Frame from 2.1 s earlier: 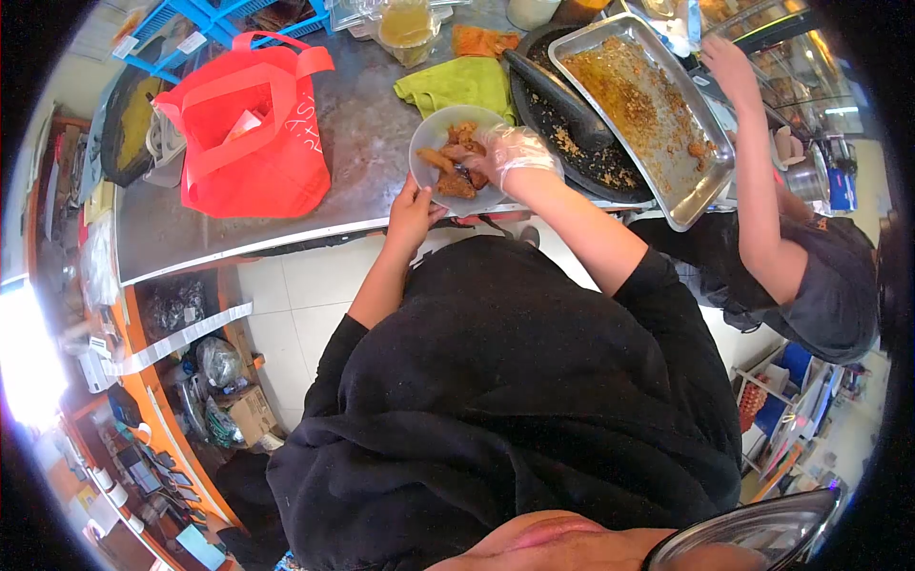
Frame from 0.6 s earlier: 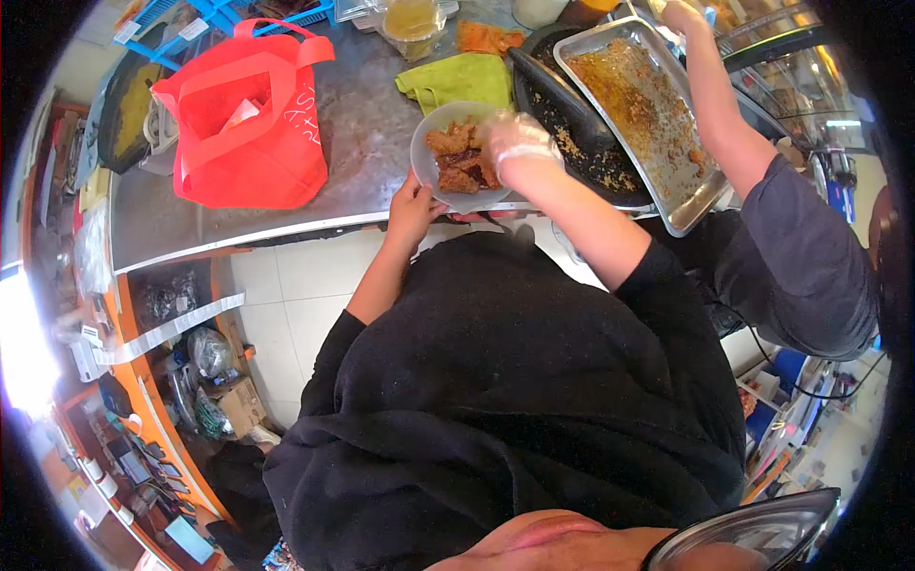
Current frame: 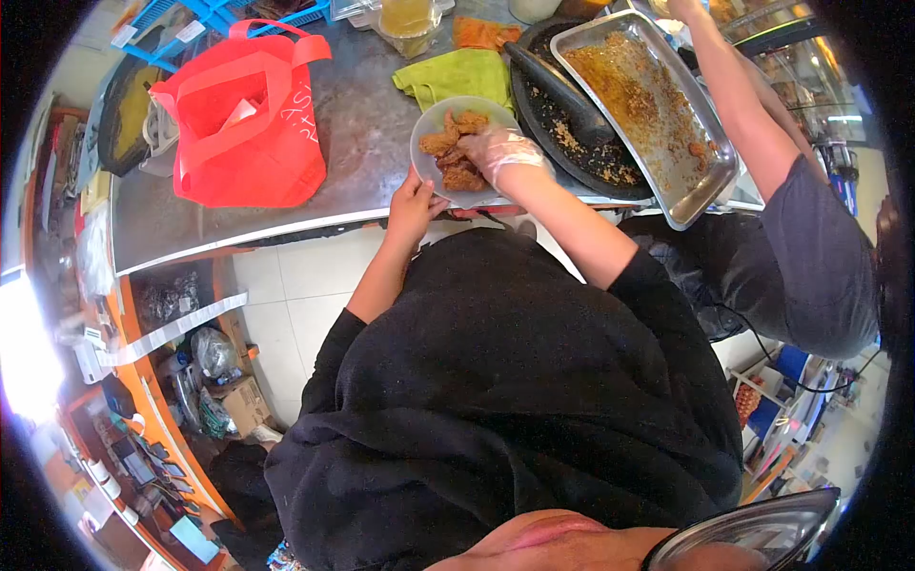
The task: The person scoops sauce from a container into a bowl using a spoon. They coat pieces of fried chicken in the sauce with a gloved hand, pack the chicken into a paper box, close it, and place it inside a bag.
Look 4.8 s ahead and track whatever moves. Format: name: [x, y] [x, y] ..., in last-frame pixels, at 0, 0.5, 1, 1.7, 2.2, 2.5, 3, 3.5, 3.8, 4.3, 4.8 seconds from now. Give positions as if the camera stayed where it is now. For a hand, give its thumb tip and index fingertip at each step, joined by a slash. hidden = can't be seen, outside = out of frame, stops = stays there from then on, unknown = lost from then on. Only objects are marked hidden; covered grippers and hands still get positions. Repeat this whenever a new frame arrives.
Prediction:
right hand: [472, 160]/[472, 143] [473, 173]/[476, 152] [477, 154]/[482, 148] [452, 175]/[451, 169] [467, 180]/[460, 174] [467, 162]/[467, 152] [474, 123]/[486, 123] [471, 138]/[475, 136] [456, 160]/[452, 148] [463, 142]/[460, 131] [476, 149]/[492, 147]

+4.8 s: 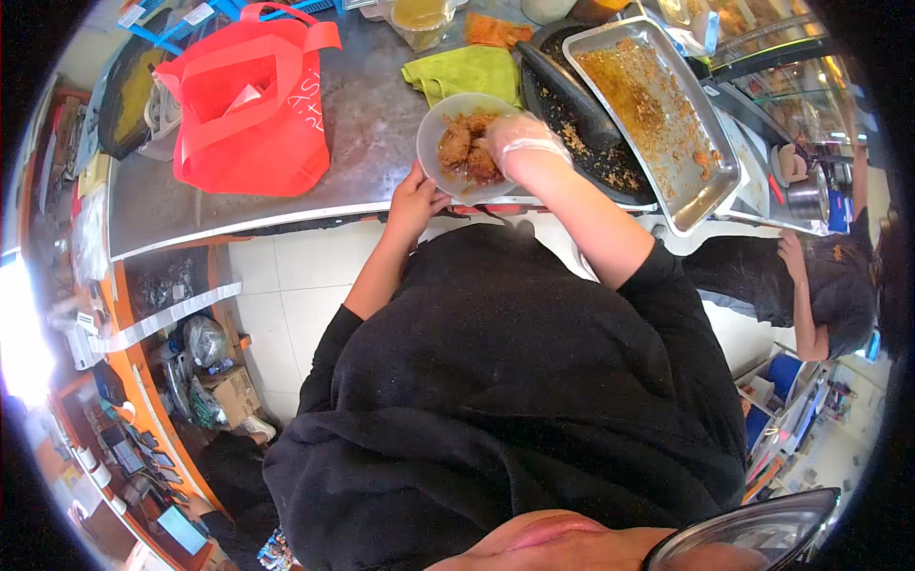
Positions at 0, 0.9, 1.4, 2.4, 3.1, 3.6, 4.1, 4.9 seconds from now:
fried chicken pieces: [469, 148] [470, 150] [461, 144] [467, 129] [467, 139] [468, 125] [452, 143] [450, 141]
right hand: [484, 146]/[499, 144] [491, 141]/[495, 124] [487, 172]/[485, 169] [465, 159]/[501, 157] [488, 179]/[498, 169] [463, 165]/[470, 160] [462, 165]/[479, 132] [457, 155]/[457, 137]

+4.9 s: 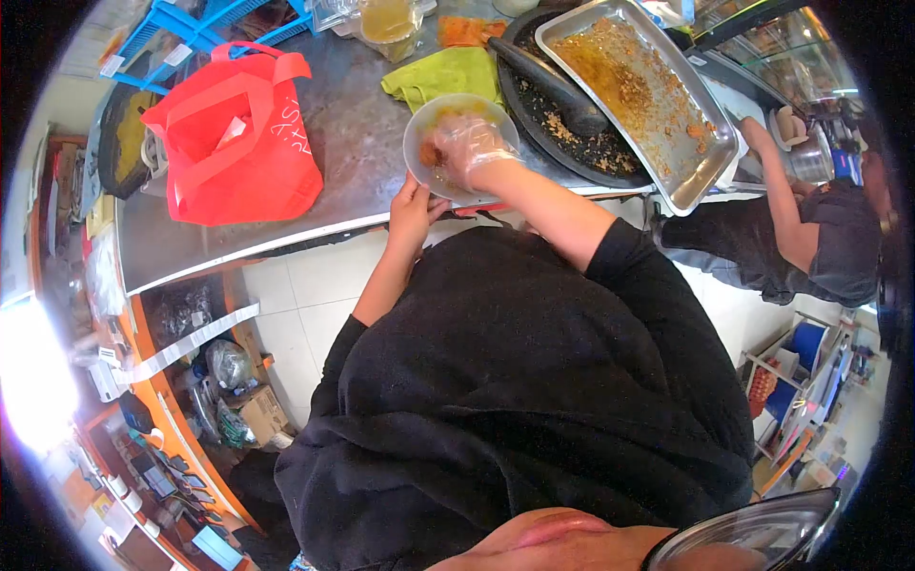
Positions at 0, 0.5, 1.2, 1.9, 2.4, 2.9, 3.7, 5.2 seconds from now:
white, green and orange paper box: hidden hidden hidden [723, 148] [723, 148] [723, 148] [746, 177] [337, 117]
fried chicken pieces: [440, 148] [446, 151] [448, 143] [433, 135] [510, 131] [510, 131] [510, 131] [465, 142]
translucent plastic bowl: [459, 148] [460, 149] [456, 146] [430, 141] [466, 144] stops
left hand: [426, 184]/[422, 163] [427, 185]/[422, 163] [425, 181]/[422, 162] [406, 173]/[396, 162] [589, 160]/[588, 174] [697, 158]/[681, 176] [745, 183]/[738, 184] [309, 171]/[296, 148]
right hand: [448, 162]/[446, 144] [457, 159]/[464, 137] [446, 171]/[439, 153] [434, 125]/[421, 110] [733, 86]/[718, 66] [811, 212]/[810, 194] [828, 211]/[830, 191] [444, 142]/[444, 128]

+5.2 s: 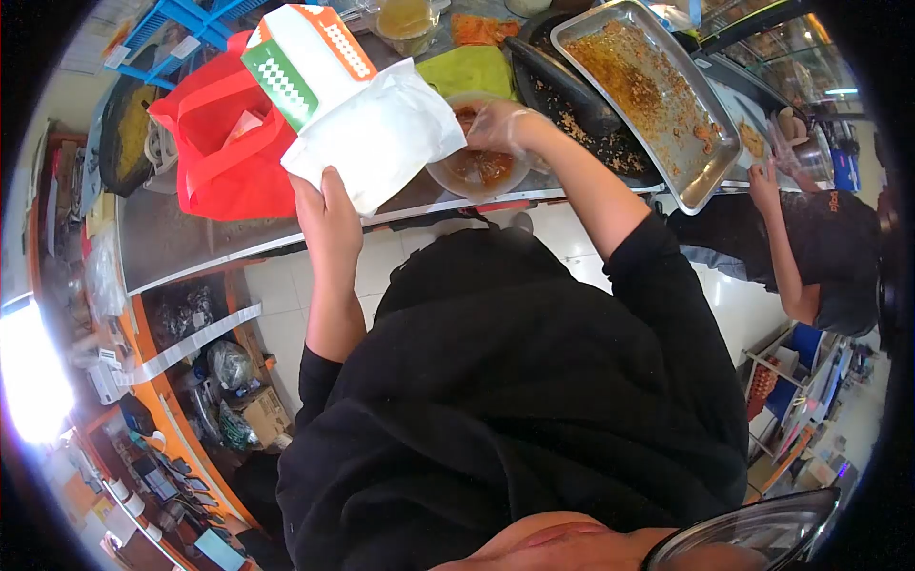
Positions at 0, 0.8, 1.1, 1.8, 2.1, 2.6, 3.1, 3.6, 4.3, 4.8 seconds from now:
white, green and orange paper box: [355, 114] [425, 123] [430, 137] [394, 105] [402, 101] [406, 109] [417, 117] [406, 109] [423, 105] [420, 114]
fried chicken pieces: [479, 143] [439, 157] [446, 167] [410, 119] [414, 117] [418, 125] [427, 130] [418, 125] [435, 132] [438, 139]
fried chicken piece: hidden hidden hidden [470, 158] [465, 152] [473, 162] [477, 162] [462, 176] [466, 112] [451, 127]
left hand: [328, 168]/[313, 145] [382, 148]/[417, 138] [376, 156]/[412, 145] [352, 137]/[383, 115] [356, 139]/[385, 114] [357, 141]/[387, 118] [366, 144]/[395, 121] [361, 148]/[385, 124] [383, 140]/[399, 119] [387, 140]/[402, 122]
right hand: [459, 142]/[458, 129] [464, 182]/[415, 133] [462, 140]/[449, 129] [467, 160]/[466, 156] [454, 157]/[457, 146] [474, 165]/[477, 152] [491, 153]/[492, 148] [462, 166]/[453, 170] [506, 114]/[455, 106] [478, 104]/[455, 106]

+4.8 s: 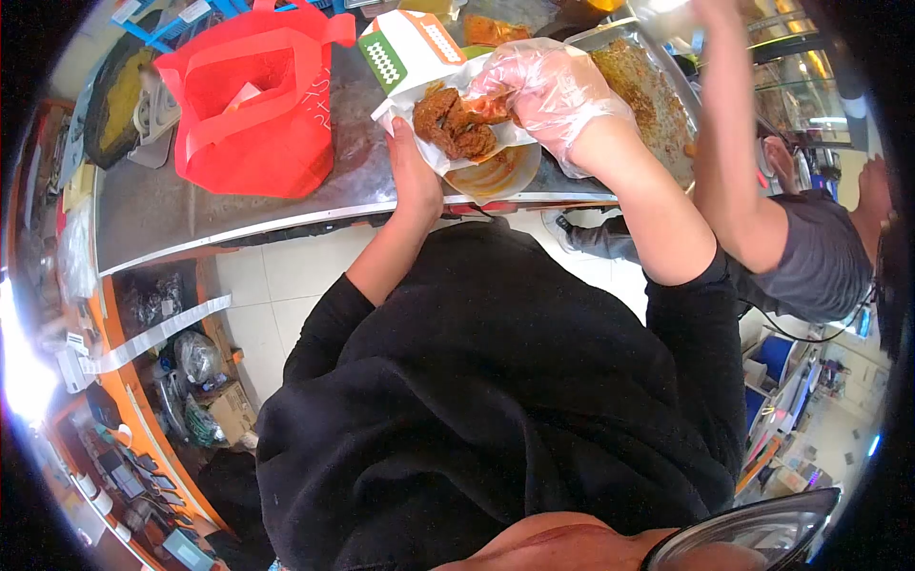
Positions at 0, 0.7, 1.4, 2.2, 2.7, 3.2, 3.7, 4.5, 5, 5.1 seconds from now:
white, green and orange paper box: [436, 97] [435, 92] [441, 92] [381, 114] [408, 107] [408, 107] [391, 112] [384, 122] [353, 104] [356, 104]
fried chicken pieces: [450, 124] [444, 116] [445, 114] [383, 123] [409, 117] [409, 117] [394, 119] [390, 128] [381, 100] [384, 98]
fried chicken piece: [486, 108] [476, 140] [475, 140] [401, 132] [420, 133] [416, 133] [411, 134] [413, 141] [407, 101] [408, 101]
red tote bag: [252, 107] [252, 107] [252, 107] [252, 107] [252, 107] [252, 107] [252, 107] [243, 132] [203, 124] [198, 127]
left hand: [395, 121]/[408, 106] [394, 116]/[415, 96] [393, 112]/[423, 92] [350, 125]/[353, 130] [532, 202]/[516, 133] [449, 110]/[419, 56] [348, 126]/[332, 113] [313, 151]/[318, 151] [288, 158]/[286, 157] [302, 146]/[300, 147]
right hand: [507, 92]/[484, 91] [492, 135]/[479, 139] [503, 90]/[488, 97] [555, 90]/[527, 77] [511, 116]/[495, 106] [516, 139]/[491, 122] [435, 161]/[427, 160] [393, 181]/[390, 174] [415, 150]/[411, 143] [396, 160]/[387, 143]

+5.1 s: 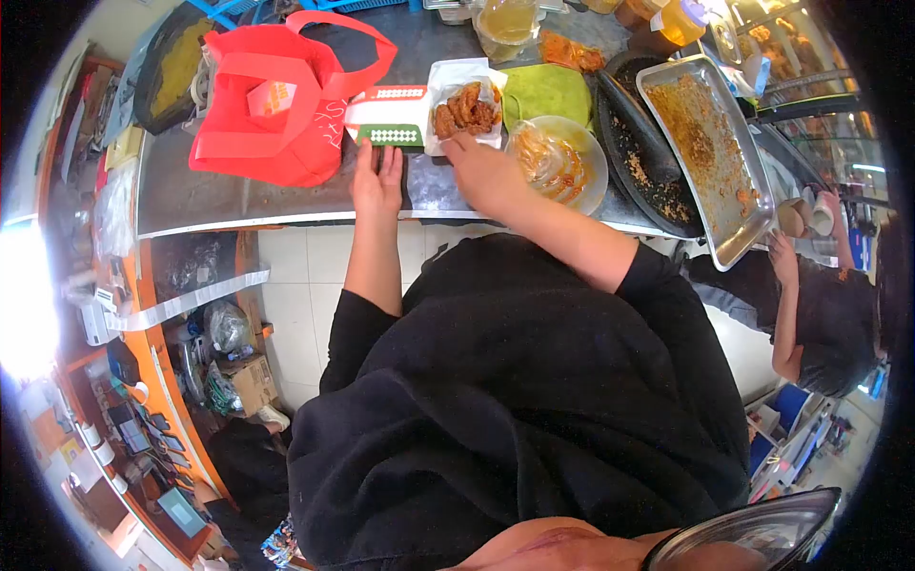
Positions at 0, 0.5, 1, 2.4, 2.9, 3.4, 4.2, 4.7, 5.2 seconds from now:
white, green and orange paper box: [436, 114] [426, 159] [434, 170] [414, 160] [407, 164] [463, 174] [342, 225] [148, 278] [125, 279]
fried chicken pieces: [463, 111] [434, 142] [433, 151] [390, 140] hidden hidden hidden hidden hidden
fried chicken piece: [483, 116] [440, 128] [432, 137] hidden hidden hidden hidden hidden hidden
left hand: [369, 141]/[365, 142] [391, 213]/[388, 205] [404, 162]/[404, 131] [371, 173]/[370, 173] [359, 148]/[379, 153] [397, 145]/[426, 140] [381, 226]/[301, 177] [160, 278]/[132, 263] [176, 273]/[149, 251]
right hand: [463, 170]/[455, 152] [461, 207]/[438, 202] [503, 178]/[505, 175] [450, 181]/[472, 156] [417, 152]/[436, 133] [474, 146]/[463, 141] [412, 231]/[393, 128] [195, 166]/[199, 154] [203, 100]/[207, 105]

